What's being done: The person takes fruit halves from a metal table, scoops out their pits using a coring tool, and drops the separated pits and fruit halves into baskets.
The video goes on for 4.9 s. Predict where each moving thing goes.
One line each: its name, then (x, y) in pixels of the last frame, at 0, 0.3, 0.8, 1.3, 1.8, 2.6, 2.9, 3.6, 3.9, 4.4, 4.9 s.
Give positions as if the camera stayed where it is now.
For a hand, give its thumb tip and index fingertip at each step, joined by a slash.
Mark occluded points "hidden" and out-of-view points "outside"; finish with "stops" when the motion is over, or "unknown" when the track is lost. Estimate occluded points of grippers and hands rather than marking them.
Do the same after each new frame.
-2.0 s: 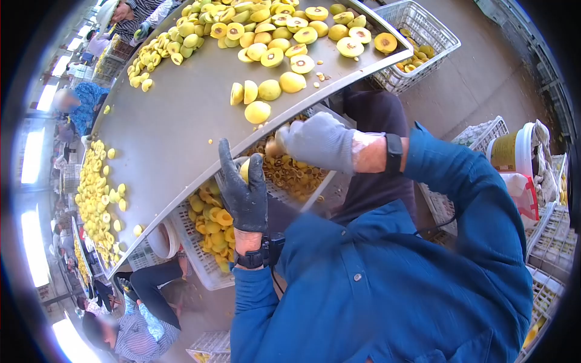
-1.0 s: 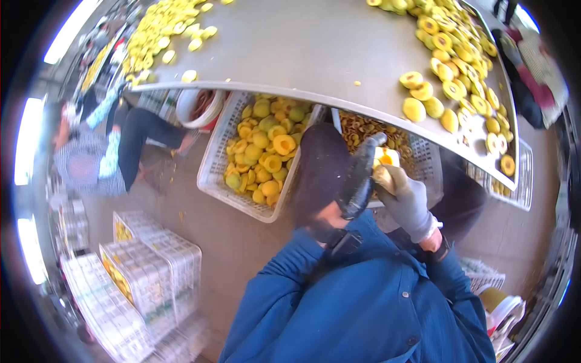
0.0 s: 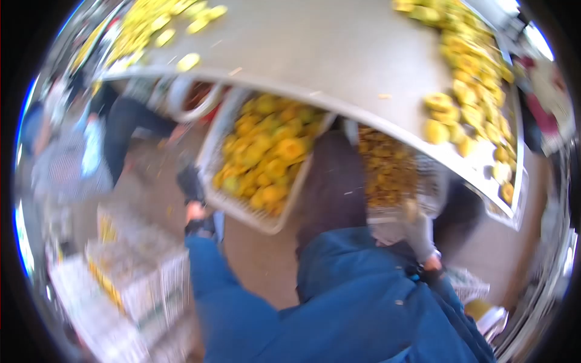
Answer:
wooden-handled coring tool: (411, 211) (416, 212) (457, 204) (488, 192) (467, 215) (467, 223) (454, 218) (452, 226) (460, 218) (416, 212) (410, 210)
yellow peach half: (438, 102) (438, 102) (445, 109) (475, 182) (470, 202) (470, 206) (468, 207) (478, 214) (443, 173) (259, 177) hidden
left hand: (193, 160)/(189, 154) (407, 113)/(410, 91) (440, 118)/(455, 101) (472, 194)/(482, 158) (472, 213)/(482, 180) (487, 198)/(480, 172) (485, 189)/(478, 168) (494, 199)/(483, 202) (440, 154)/(458, 159) (260, 198)/(251, 192) (448, 143)/(444, 118)
right hand: (398, 217)/(405, 208) (409, 217)/(417, 211) (454, 208)/(455, 202) (487, 194)/(475, 185) (460, 226)/(468, 225) (460, 240)/(452, 240) (448, 234)/(448, 225) (447, 249)/(436, 250) (454, 236)/(446, 241) (407, 221)/(411, 206) (409, 217)/(412, 214)

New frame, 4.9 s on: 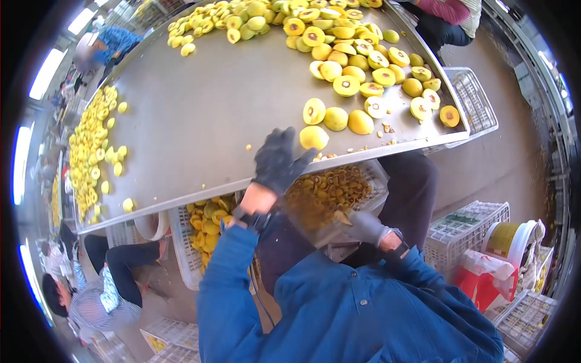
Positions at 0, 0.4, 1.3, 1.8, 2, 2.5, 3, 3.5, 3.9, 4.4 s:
wooden-handled coring tool: (342, 218) (355, 205) (347, 221) (343, 232) (340, 233) (342, 247) (358, 204) (346, 219) (364, 209) (372, 174)
yellow peach half: (313, 138) (309, 130) (335, 211) (339, 223) (334, 223) (340, 226) (275, 213) hidden hidden hidden
yellow peach half: (314, 111) (314, 111) (314, 111) (314, 111) (314, 111) (314, 111) (314, 111) (314, 111) (322, 97) (348, 184)
left hand: (311, 152)/(292, 131) (304, 119)/(313, 119) (334, 211)/(332, 187) (331, 219)/(333, 193) (314, 219)/(326, 189) (303, 209)/(351, 200) (242, 212)/(266, 189) (245, 161)/(233, 145) (332, 104)/(322, 78) (362, 202)/(346, 158)
right hand: (344, 225)/(348, 219) (353, 215)/(357, 207) (349, 238)/(360, 225) (344, 250)/(343, 240) (339, 254)/(337, 241) (344, 270)/(346, 276) (355, 212)/(363, 209) (346, 228)/(353, 221) (363, 218)/(369, 212) (362, 187)/(351, 184)

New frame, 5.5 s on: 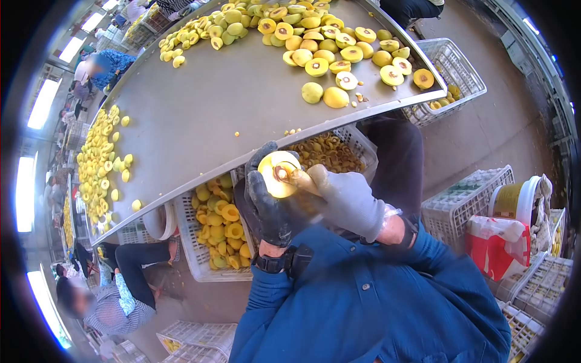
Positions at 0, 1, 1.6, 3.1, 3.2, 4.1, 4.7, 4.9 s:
wooden-handled coring tool: (303, 181) (307, 194) (305, 200) (341, 181) (344, 178) (311, 165) stops
yellow peach half: (279, 173) (292, 181) (299, 180) hidden hidden hidden hidden hidden
greenish-yellow peach half: (312, 93) (312, 93) (312, 93) (314, 92) (313, 96) (289, 155) stops
left hand: (254, 171)/(271, 148) (278, 168)/(287, 154) (288, 167)/(300, 162) (313, 104)/(319, 81) (316, 102)/(321, 82) (275, 142)/(289, 129) (274, 146)/(281, 130) (273, 147)/(280, 130)
right hand: (306, 196)/(315, 183) (312, 210)/(313, 199) (311, 213)/(310, 206) (342, 190)/(347, 182) (344, 186)/(350, 179) (310, 180)/(322, 168) stops

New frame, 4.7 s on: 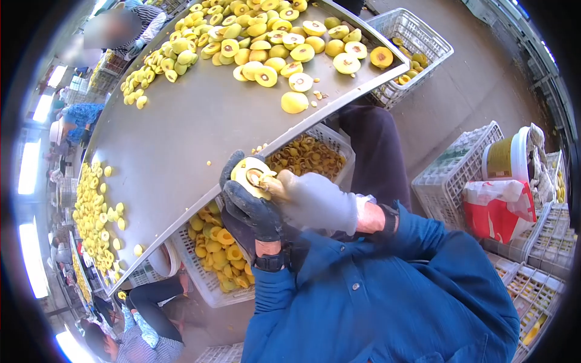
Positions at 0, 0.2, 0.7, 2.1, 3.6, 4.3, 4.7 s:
wooden-handled coring tool: (271, 185) (274, 184) (278, 184) (292, 207) (275, 185) (334, 150) (338, 155)
greenish-yellow peach half: (251, 177) (258, 180) (269, 176) (298, 200) (224, 206) (204, 255) hidden
left hand: (228, 182)/(236, 159) (228, 183)/(235, 159) (243, 176)/(244, 157) (258, 183)/(276, 171) (224, 202)/(229, 193) (203, 247)/(199, 238) (214, 191)/(200, 183)
right hand: (279, 204)/(285, 188) (281, 199)/(287, 188) (284, 200)/(288, 185) (298, 223)/(295, 211) (273, 197)/(281, 193) (324, 156)/(326, 155) (331, 162)/(332, 166)

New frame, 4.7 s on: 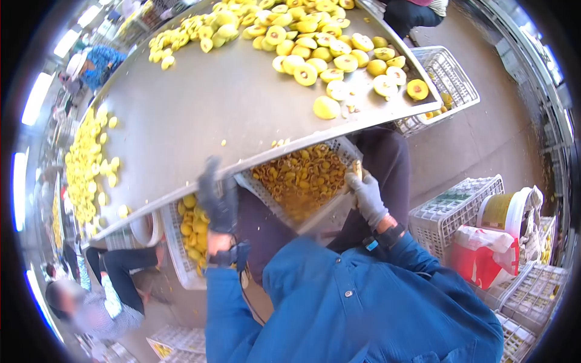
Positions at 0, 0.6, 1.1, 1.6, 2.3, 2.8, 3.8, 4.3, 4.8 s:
wooden-handled coring tool: (357, 171) (359, 164) (305, 178) (305, 189) (315, 191) (333, 189) (315, 146) (295, 191) (305, 204)
yellow peach half: (327, 108) (310, 109) (286, 166) (289, 166) (279, 165) hidden hidden hidden hidden
yellow peach half: (293, 64) (293, 64) (293, 64) (293, 64) (293, 64) (293, 64) (293, 152) (279, 184) (291, 187)
left hand: (230, 173)/(217, 161) (305, 93)/(316, 94) (258, 151)/(287, 138) (257, 156)/(284, 140) (248, 159)/(278, 144) (196, 186)/(186, 178) (296, 163)/(282, 130) (254, 180)/(271, 171) (273, 169)/(286, 152)
right hand: (349, 175)/(348, 179) (351, 171)/(351, 164) (310, 195)/(314, 181) (297, 210)/(295, 210) (317, 207)/(317, 215) (330, 192)/(340, 194) (302, 157)/(299, 151) (298, 204)/(308, 194) (301, 224)/(302, 218)

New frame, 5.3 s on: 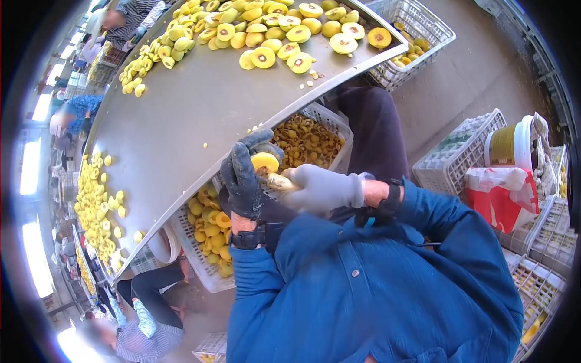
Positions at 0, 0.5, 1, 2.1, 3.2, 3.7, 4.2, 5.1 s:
wooden-handled coring tool: (279, 182) (279, 179) (290, 154) (287, 169) (164, 174) (170, 173) (181, 171) (176, 174)
yellow peach half: (264, 163) (264, 161) (226, 155) (291, 182) (165, 184) stops
left hand: (236, 142)/(266, 134) (233, 139)/(273, 140) (202, 151)/(219, 139) (299, 191)/(299, 191) (152, 177)/(153, 176) (163, 173)/(161, 174) (169, 178)/(168, 182) (162, 172)/(163, 173)
right hand: (282, 198)/(286, 197) (281, 197)/(287, 200) (298, 164)/(300, 157) (291, 181)/(285, 172) (298, 135)/(298, 134) (299, 144)/(296, 142) (299, 168)/(292, 163) (274, 167)/(276, 164)

